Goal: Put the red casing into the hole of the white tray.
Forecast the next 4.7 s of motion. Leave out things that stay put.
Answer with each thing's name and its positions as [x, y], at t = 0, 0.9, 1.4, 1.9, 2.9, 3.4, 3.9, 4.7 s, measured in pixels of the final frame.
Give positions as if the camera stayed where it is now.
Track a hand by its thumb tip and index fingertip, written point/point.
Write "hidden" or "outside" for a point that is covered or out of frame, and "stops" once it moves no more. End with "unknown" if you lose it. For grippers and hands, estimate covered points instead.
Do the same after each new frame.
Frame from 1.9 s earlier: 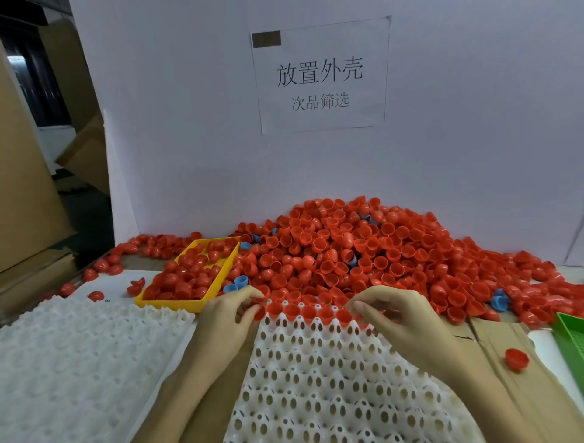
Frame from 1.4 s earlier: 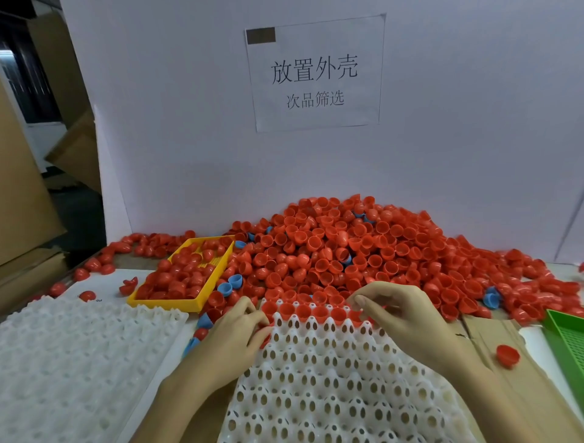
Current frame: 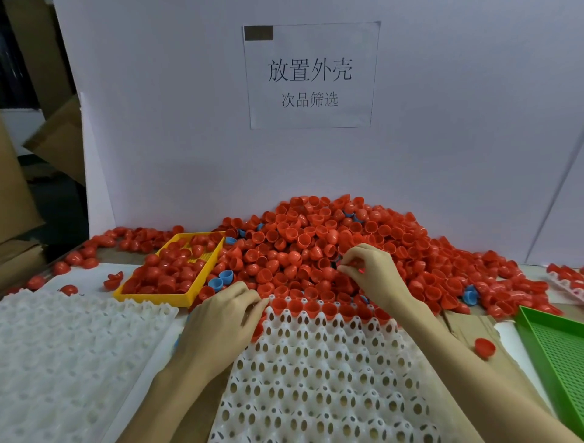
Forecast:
red hinged casing: [345, 268] [314, 307] [317, 326] [271, 324] [275, 329] [275, 328] [275, 328] hidden
red hinged casing: hidden hidden hidden hidden hidden [332, 276] [348, 272] [326, 315]
left hand: [267, 299]/[261, 309] [304, 307]/[316, 302] [322, 327]/[323, 303] [272, 319]/[277, 315] [279, 317]/[282, 302] [272, 308]/[274, 306] [289, 312]/[297, 287] [323, 323]/[324, 316]
right hand: [340, 269]/[342, 266] [333, 316]/[321, 301] [323, 330]/[316, 318] [374, 288]/[359, 281] [380, 290]/[367, 287] [338, 277]/[321, 270] [348, 274]/[333, 276] [346, 301]/[332, 299]

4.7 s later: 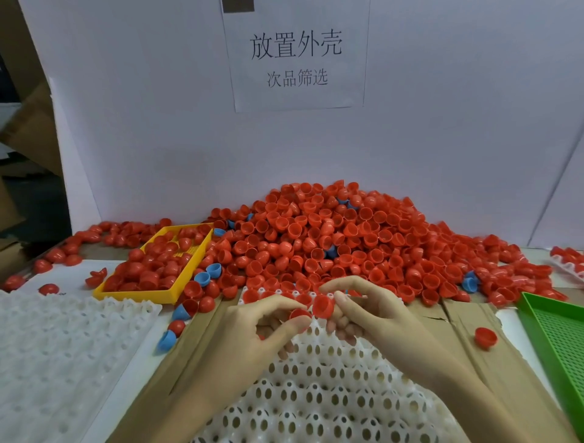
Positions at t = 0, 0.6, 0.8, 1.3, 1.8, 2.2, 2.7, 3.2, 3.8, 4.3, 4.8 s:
red hinged casing: [313, 311] [303, 303] [280, 297] [283, 316] [287, 323] stops
red half-shell casing: [485, 338] [485, 338] [485, 338] [485, 338] [485, 338] [485, 338] [485, 338] [411, 330] [314, 319] [139, 248] hidden
left hand: [309, 320]/[311, 311] [302, 309]/[304, 297] [284, 308]/[283, 287] [290, 315]/[282, 309] [290, 333]/[295, 325] [288, 320]/[285, 321] [298, 318]/[306, 311] [297, 321]/[304, 307] [315, 322]/[315, 302] [152, 248]/[133, 235] [267, 286]/[272, 284]
right hand: [336, 294]/[320, 292] [328, 308]/[314, 306] [350, 293]/[334, 292] [403, 269]/[387, 265] [420, 264]/[404, 258] [451, 259]/[436, 253] [487, 275]/[470, 274] [399, 305]/[404, 283] [313, 339]/[310, 304] [354, 301]/[342, 287] [406, 280]/[391, 277]

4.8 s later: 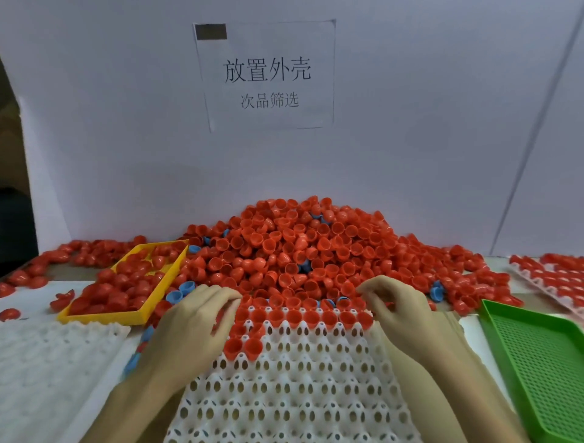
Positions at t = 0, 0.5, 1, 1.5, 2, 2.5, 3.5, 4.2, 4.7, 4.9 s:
red hinged casing: [255, 341] [255, 341] [255, 341] [255, 341] [255, 341] [255, 341] [255, 341] [243, 342] [128, 272] hidden
red hinged casing: hidden [396, 271] [402, 273] [330, 305] [291, 331] [268, 322] [279, 334] [270, 342] stops
left hand: [236, 303]/[242, 301] [257, 327]/[262, 329] [260, 328]/[264, 329] [303, 340]/[300, 297] [299, 336]/[301, 322] [263, 317]/[272, 293] [206, 305]/[208, 305] [260, 338]/[257, 343] [154, 292]/[140, 274] [172, 294]/[171, 290]
right hand: [372, 293]/[359, 290] [384, 271]/[391, 262] [405, 264]/[402, 256] [336, 301]/[325, 284] [309, 323]/[293, 307] [292, 330]/[277, 315] [285, 327]/[278, 322] [297, 312]/[297, 322] [328, 308]/[321, 322] [313, 307]/[305, 317]

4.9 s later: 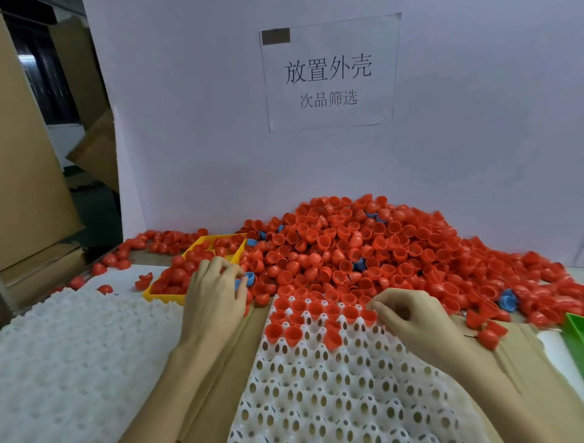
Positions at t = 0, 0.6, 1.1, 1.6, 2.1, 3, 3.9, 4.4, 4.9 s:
red hinged casing: hidden [350, 249] [333, 276] [321, 308] [307, 330] [303, 336] [311, 332] [311, 332] hidden
red hinged casing: hidden hidden hidden hidden hidden hidden [382, 273] [359, 310] [349, 328]
left hand: [239, 281]/[238, 277] [271, 291]/[269, 293] [316, 293]/[319, 266] [314, 310]/[332, 292] [326, 330]/[327, 319] [320, 339]/[322, 336] [309, 323]/[304, 325] [342, 323]/[346, 292] [343, 323]/[356, 300]
right hand: [375, 304]/[367, 313] [360, 260]/[350, 249] [345, 284]/[339, 260] [351, 311]/[349, 270] [392, 291]/[388, 271] [338, 344]/[325, 346] [404, 275]/[378, 268] [382, 312]/[363, 303] [358, 336]/[341, 324]

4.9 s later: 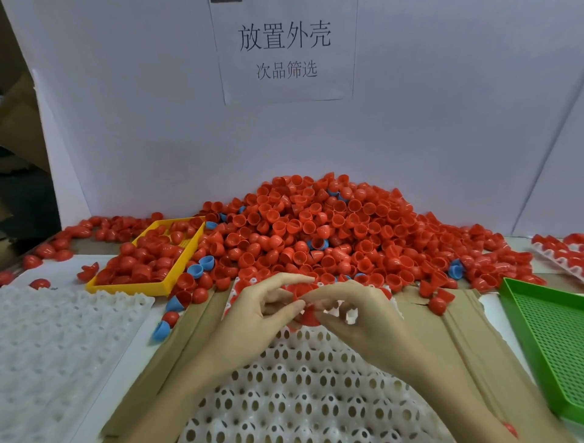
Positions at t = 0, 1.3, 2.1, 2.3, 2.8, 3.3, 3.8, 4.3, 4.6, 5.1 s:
red hinged casing: [306, 305] [308, 319] [293, 314] stops
red hinged casing: hidden hidden hidden [366, 265] [359, 273] [303, 282] [314, 282] [330, 315] stops
left hand: [301, 301]/[314, 278] [300, 322]/[306, 313] [297, 321]/[302, 315] [293, 311]/[295, 312] [298, 308]/[305, 294] [301, 284]/[297, 264] [298, 283]/[293, 250] [276, 277]/[283, 270] [280, 283]/[289, 281] [272, 277]/[282, 276]
right hand: [316, 312]/[300, 302] [310, 310]/[306, 304] [377, 263]/[357, 266] [370, 265]/[361, 263] [361, 274]/[353, 270] [324, 290]/[315, 286] [330, 293]/[319, 284] [328, 310]/[325, 306] [328, 309]/[325, 307] [420, 284]/[390, 262]

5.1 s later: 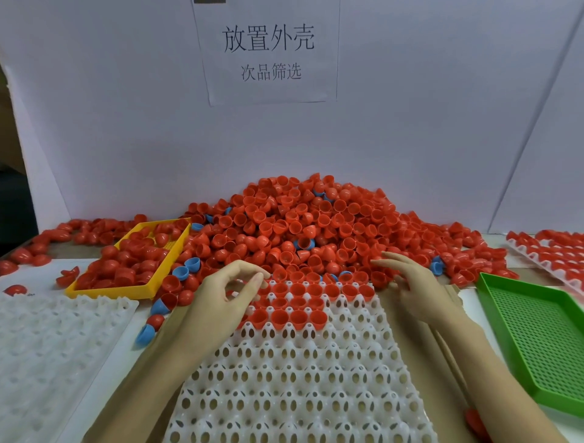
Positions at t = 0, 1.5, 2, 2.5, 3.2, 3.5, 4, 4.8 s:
red hinged casing: hidden [292, 281] [320, 291] [338, 313] stops
red hinged casing: hidden hidden hidden hidden hidden [410, 286] [404, 282] [315, 282]
left hand: [258, 277]/[268, 275] [288, 290]/[295, 270] [308, 313]/[308, 290] [291, 301]/[294, 293] [288, 296]/[291, 290] [287, 297]/[291, 291] [289, 299]/[293, 293] [318, 324]/[322, 271]
right hand: [402, 281]/[374, 261] [317, 285]/[305, 281] [328, 288]/[324, 280] [336, 311]/[327, 302] [349, 276]/[345, 277] [419, 279]/[404, 271] [398, 269]/[395, 257] [320, 283]/[314, 272]

